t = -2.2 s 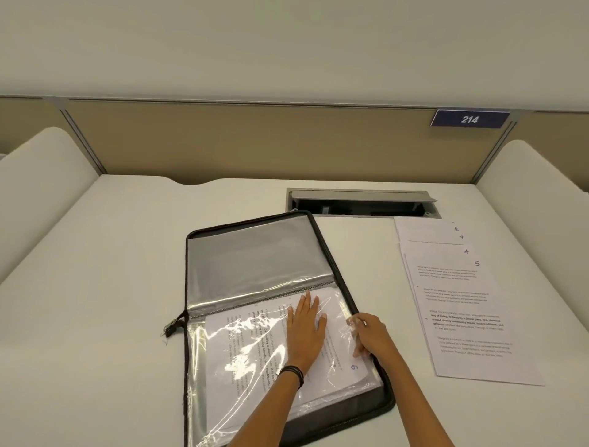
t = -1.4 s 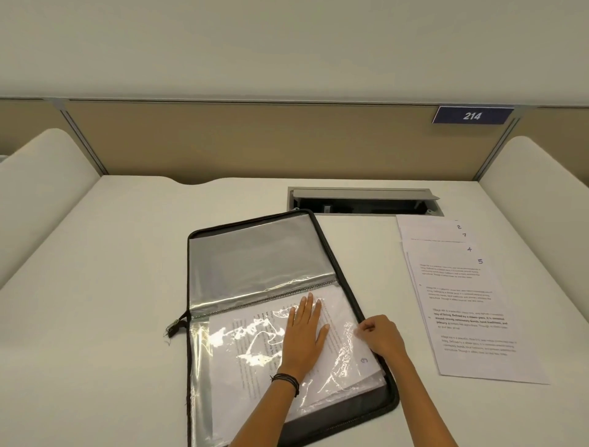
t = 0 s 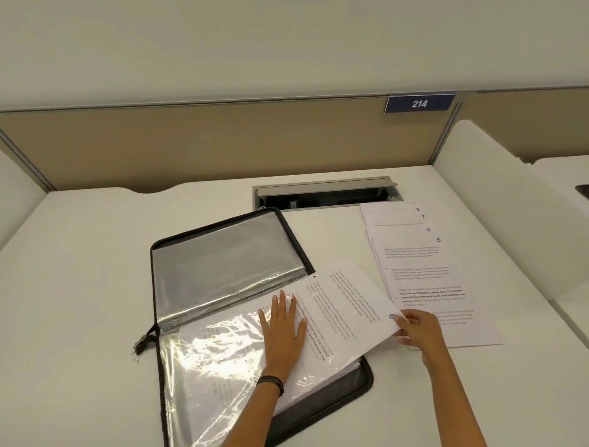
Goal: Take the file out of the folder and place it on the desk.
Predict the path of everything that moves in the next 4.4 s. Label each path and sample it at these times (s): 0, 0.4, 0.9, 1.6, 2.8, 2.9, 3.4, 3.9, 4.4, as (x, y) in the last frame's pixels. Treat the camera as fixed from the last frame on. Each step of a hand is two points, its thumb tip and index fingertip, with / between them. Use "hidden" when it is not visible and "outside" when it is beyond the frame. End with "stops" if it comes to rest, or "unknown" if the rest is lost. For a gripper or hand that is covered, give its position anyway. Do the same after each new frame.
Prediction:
printed sheet numbered 6: (318, 330) (323, 331) (326, 324) (346, 305) (431, 294) stops
left hand: (304, 314)/(291, 296) (301, 315)/(289, 295) (301, 317)/(289, 296) (301, 316)/(289, 296) (411, 315)/(385, 292) (413, 316)/(388, 294) (401, 319)/(389, 299) (323, 368)/(299, 303) (318, 367)/(303, 309)
right hand: (391, 321)/(393, 319) (388, 321)/(389, 316) (370, 332)/(372, 326) (370, 336)/(368, 333) (480, 293)/(477, 304) (481, 291)/(477, 299) (457, 289)/(455, 275) (351, 315)/(342, 315) (340, 321)/(335, 321)

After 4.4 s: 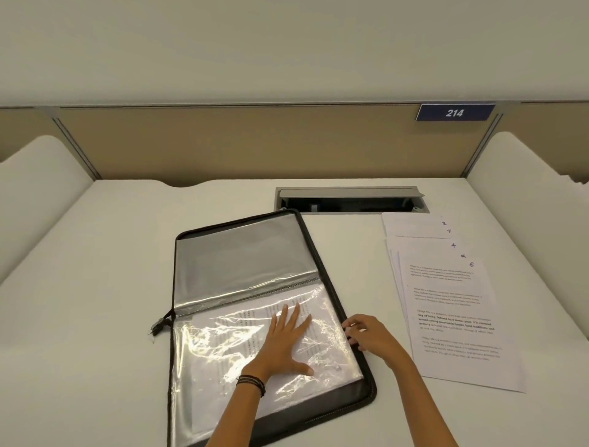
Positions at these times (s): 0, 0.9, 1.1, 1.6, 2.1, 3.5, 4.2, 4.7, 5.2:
clear plastic sleeve: (263, 359) (260, 348) (253, 336) (232, 282) (240, 252) (241, 264) stops
left hand: (320, 371)/(312, 312) (291, 320)/(290, 319) (283, 301)/(286, 293) (284, 288)/(287, 283) (267, 293)/(260, 266) (314, 326)/(300, 296) (303, 319)/(299, 302) (297, 319)/(299, 304) (302, 324)/(300, 302)
right hand: (347, 329)/(342, 328) (324, 320)/(325, 331) (319, 294)/(317, 305) (321, 246)/(309, 246) (320, 240)/(330, 232) (344, 326)/(338, 318) (347, 337)/(339, 331) (347, 337)/(339, 337) (325, 347)/(334, 350)

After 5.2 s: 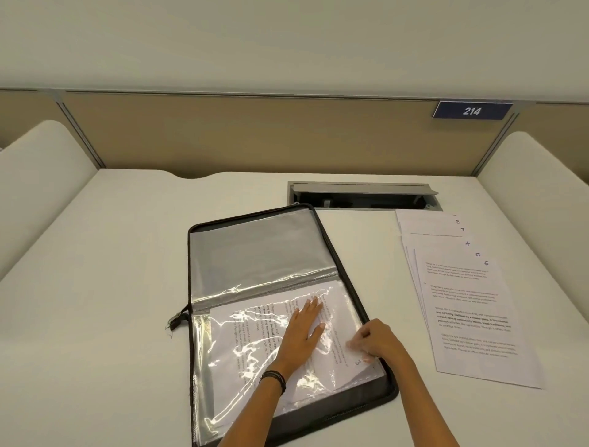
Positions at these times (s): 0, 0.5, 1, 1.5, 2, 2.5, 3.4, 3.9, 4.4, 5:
printed sheet numbered 3: (289, 352) (290, 353) (289, 352) (297, 350) (339, 335) (350, 325) (451, 263) (494, 279) (469, 305) (486, 332)
left hand: (326, 320)/(321, 298) (322, 322)/(321, 299) (322, 322)/(322, 300) (324, 323)/(324, 303) (326, 324)/(325, 302) (326, 311)/(324, 290) (373, 273)/(360, 242) (410, 270)/(400, 247) (405, 295)/(408, 296) (456, 348)/(443, 316)
right hand: (347, 343)/(356, 346) (344, 343)/(350, 329) (341, 333)/(352, 333) (360, 322)/(373, 332) (405, 301)/(407, 314) (414, 323)/(416, 311) (531, 266)/(541, 261) (585, 278)/outside (576, 303)/(587, 289) (490, 344)/(496, 334)

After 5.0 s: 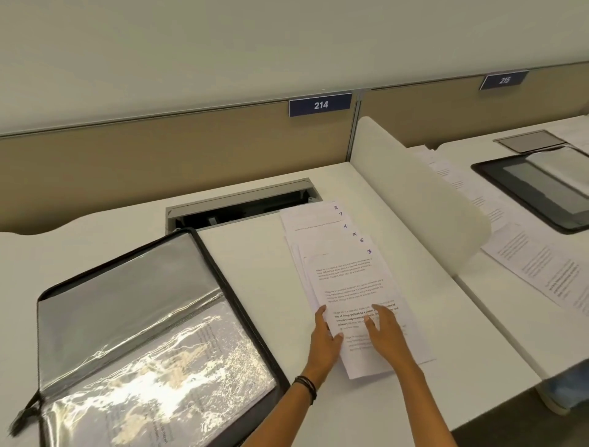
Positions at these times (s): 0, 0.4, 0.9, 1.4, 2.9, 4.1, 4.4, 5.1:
clear plastic sleeve: (161, 394) (161, 394) (161, 394) (162, 410) (136, 356) (126, 304) stops
clear plastic sleeve: hidden hidden hidden hidden (180, 406) (180, 406) (180, 406) (167, 408)
left hand: (339, 332)/(325, 305) (310, 321)/(309, 306) (245, 331)/(238, 315) (226, 371)/(215, 327) (178, 350)/(201, 329) (158, 348)/(150, 324) (159, 345)/(147, 323) (217, 354)/(205, 330)
right hand: (366, 318)/(372, 305) (366, 333)/(372, 315) (322, 316)/(326, 299) (258, 340)/(250, 335) (214, 297)/(215, 288) (235, 328)/(230, 315) (230, 339)/(225, 320) (231, 357)/(231, 324)

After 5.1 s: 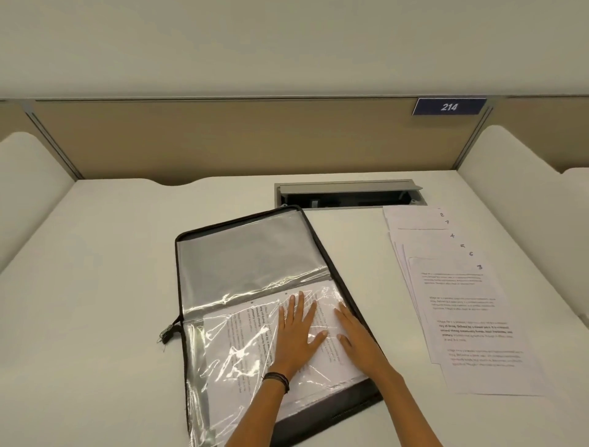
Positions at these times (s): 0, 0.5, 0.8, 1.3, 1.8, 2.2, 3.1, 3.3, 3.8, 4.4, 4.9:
printed sheet numbered 8: (282, 355) (280, 349) (278, 348) (277, 348) (281, 347) (302, 343) (331, 336) (332, 338) (335, 336) (364, 310) (379, 303)
left hand: (324, 326)/(310, 302) (317, 319)/(314, 304) (312, 314)/(315, 302) (308, 314)/(313, 301) (314, 313)/(314, 298) (317, 319)/(314, 298) (315, 324)/(312, 303) (315, 324)/(313, 303) (319, 325)/(313, 302) (318, 325)/(311, 302) (317, 320)/(312, 300)
right hand: (337, 331)/(339, 302) (350, 327)/(346, 310) (357, 324)/(347, 318) (356, 323)/(340, 324) (343, 325)/(336, 321) (363, 307)/(357, 305) (406, 311)/(394, 293) (382, 360)/(375, 336) (368, 346)/(367, 335) (407, 304)/(399, 305) (402, 321)/(400, 314)

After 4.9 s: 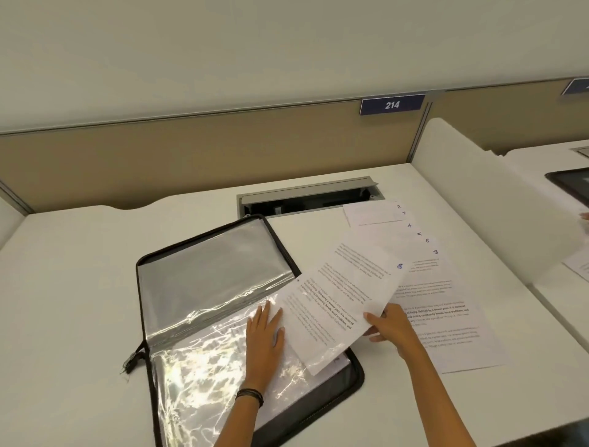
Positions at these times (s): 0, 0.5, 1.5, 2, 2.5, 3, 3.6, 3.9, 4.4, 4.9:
printed sheet numbered 8: (341, 300) (403, 276) (435, 325) (440, 321) stops
clear plastic sleeve: (239, 371) (239, 371) (239, 371) (239, 371) (239, 371) (239, 371) (246, 372) (244, 367) (234, 349) (221, 305)
left hand: (283, 325)/(278, 306) (322, 303)/(319, 284) (392, 322)/(399, 316) (380, 315)/(381, 306) (320, 327)/(303, 298) (305, 369)/(280, 311) (293, 353)/(284, 317) (289, 343)/(280, 316) (260, 319)/(261, 300) (258, 321)/(268, 310)
right hand: (363, 314)/(362, 308) (440, 295)/(437, 287) (475, 324)/(478, 308) (434, 340)/(430, 326) (374, 329)/(368, 314) (338, 326)/(330, 319) (324, 332)/(316, 329) (317, 322)/(311, 331) (314, 281)/(300, 285) (301, 269)/(290, 263)

